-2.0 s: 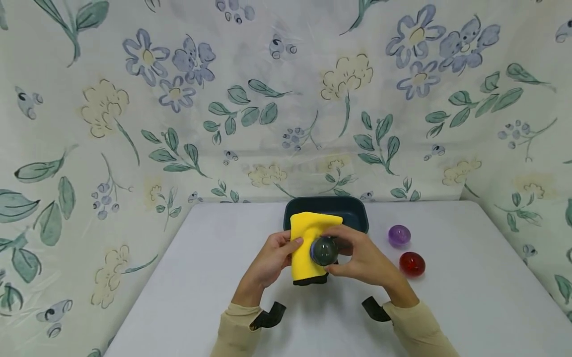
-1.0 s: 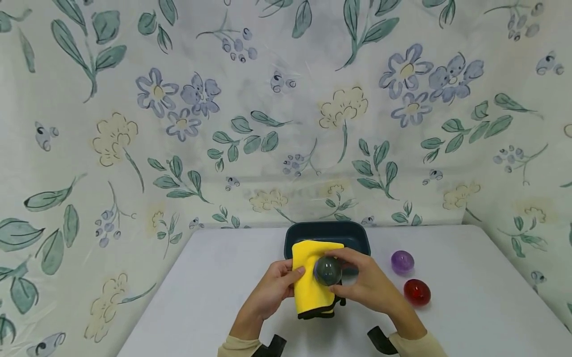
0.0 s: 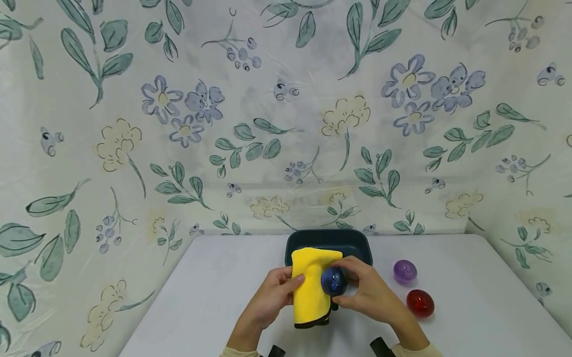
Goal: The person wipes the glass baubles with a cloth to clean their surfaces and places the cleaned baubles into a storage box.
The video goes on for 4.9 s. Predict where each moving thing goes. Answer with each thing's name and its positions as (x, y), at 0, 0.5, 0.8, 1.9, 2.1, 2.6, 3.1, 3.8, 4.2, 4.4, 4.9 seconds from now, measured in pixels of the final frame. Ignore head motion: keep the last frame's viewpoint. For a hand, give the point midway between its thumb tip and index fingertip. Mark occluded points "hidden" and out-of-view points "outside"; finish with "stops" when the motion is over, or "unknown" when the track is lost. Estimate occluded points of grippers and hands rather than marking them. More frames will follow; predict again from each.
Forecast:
blue glass bauble: (333, 282) (334, 285) (332, 288) (325, 287) (324, 284) (329, 280) (334, 282) (324, 294) (325, 287) (326, 282) (331, 274)
right hand: (315, 280) (316, 283) (314, 287) (308, 283) (308, 280) (313, 277) (316, 279) (307, 291) (309, 286) (309, 279) (314, 271)

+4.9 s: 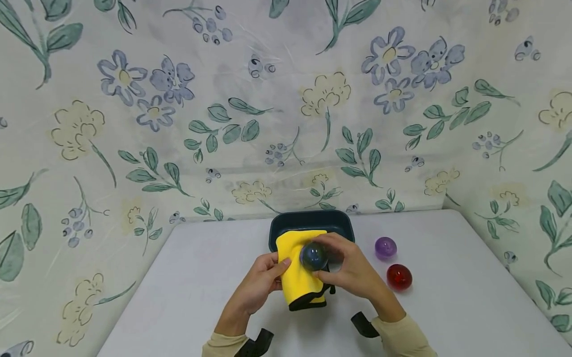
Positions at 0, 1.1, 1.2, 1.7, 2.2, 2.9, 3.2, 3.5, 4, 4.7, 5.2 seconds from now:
blue glass bauble: (313, 257) (319, 262) (319, 262) (314, 271) (309, 270) (311, 260) (311, 258) (314, 257) (319, 261) (308, 273) (306, 266)
right hand: (296, 256) (302, 261) (302, 262) (296, 271) (291, 268) (295, 258) (296, 256) (300, 256) (302, 259) (293, 273) (291, 266)

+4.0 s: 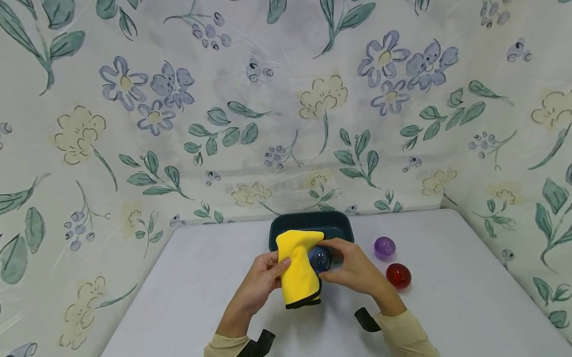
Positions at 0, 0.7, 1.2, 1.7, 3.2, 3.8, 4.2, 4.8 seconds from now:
blue glass bauble: (320, 259) (309, 271) (307, 264) (314, 249) (317, 261) (311, 263) (311, 258) (313, 252)
right hand: (303, 257) (295, 271) (292, 264) (299, 250) (303, 261) (296, 263) (298, 259) (300, 252)

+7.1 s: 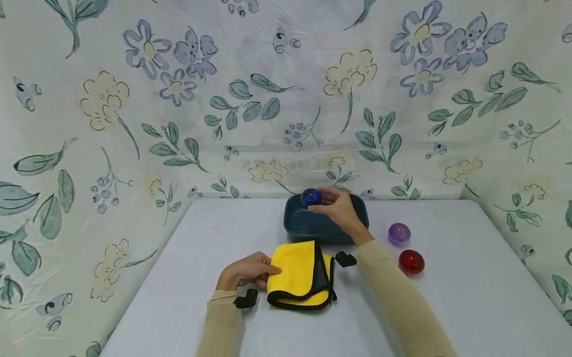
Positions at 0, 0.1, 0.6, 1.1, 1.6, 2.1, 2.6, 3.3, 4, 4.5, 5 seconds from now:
blue glass bauble: (311, 198) (310, 200) (304, 210) (304, 219) (305, 221) (307, 221) (324, 227) stops
red glass bauble: (411, 262) (411, 262) (411, 262) (411, 262) (411, 262) (411, 262) (411, 262) (411, 262) (410, 261) (408, 263) (391, 257)
left hand: (263, 272) (264, 272) (265, 272) (266, 272) (265, 272) (267, 271) (268, 270) (274, 261) (280, 255) stops
right hand: (298, 199) (297, 200) (292, 209) (291, 216) (292, 219) (294, 214) (334, 199) (397, 231) (396, 258) (392, 261) (376, 253)

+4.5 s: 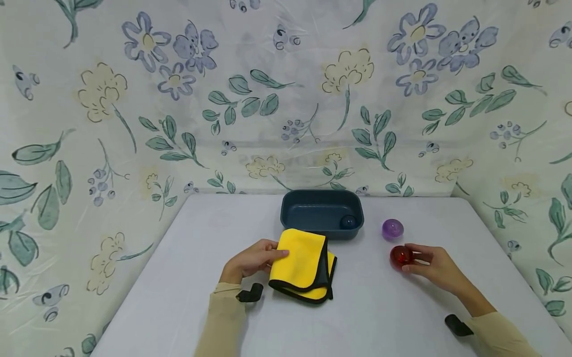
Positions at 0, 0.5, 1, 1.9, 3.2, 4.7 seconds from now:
yellow cloth with black trim: (302, 264) (302, 263) (300, 250) (300, 230) (309, 245) (300, 237)
red glass bauble: (401, 258) (385, 251) (366, 237) (327, 217) (319, 223) (317, 237)
left hand: (277, 252) (278, 251) (279, 239) (279, 221) (292, 237) (285, 231)
right hand: (386, 256) (371, 248) (353, 235) (316, 217) (308, 222) (303, 236)

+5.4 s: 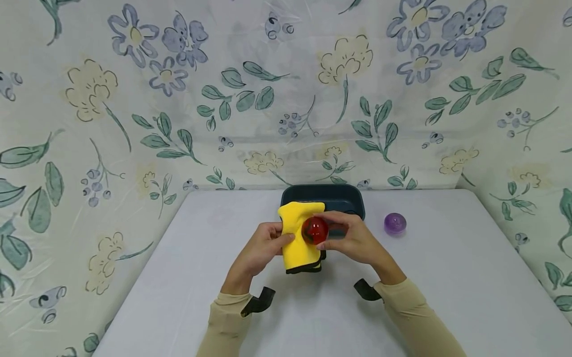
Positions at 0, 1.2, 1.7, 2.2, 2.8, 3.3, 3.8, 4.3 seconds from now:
yellow cloth with black trim: (299, 237) (304, 236) (303, 235) (301, 235) (302, 239) (308, 244) (308, 241) (306, 238)
red glass bauble: (315, 230) (324, 228) (324, 231) (321, 236) (319, 236) (322, 227) (325, 225) (327, 229)

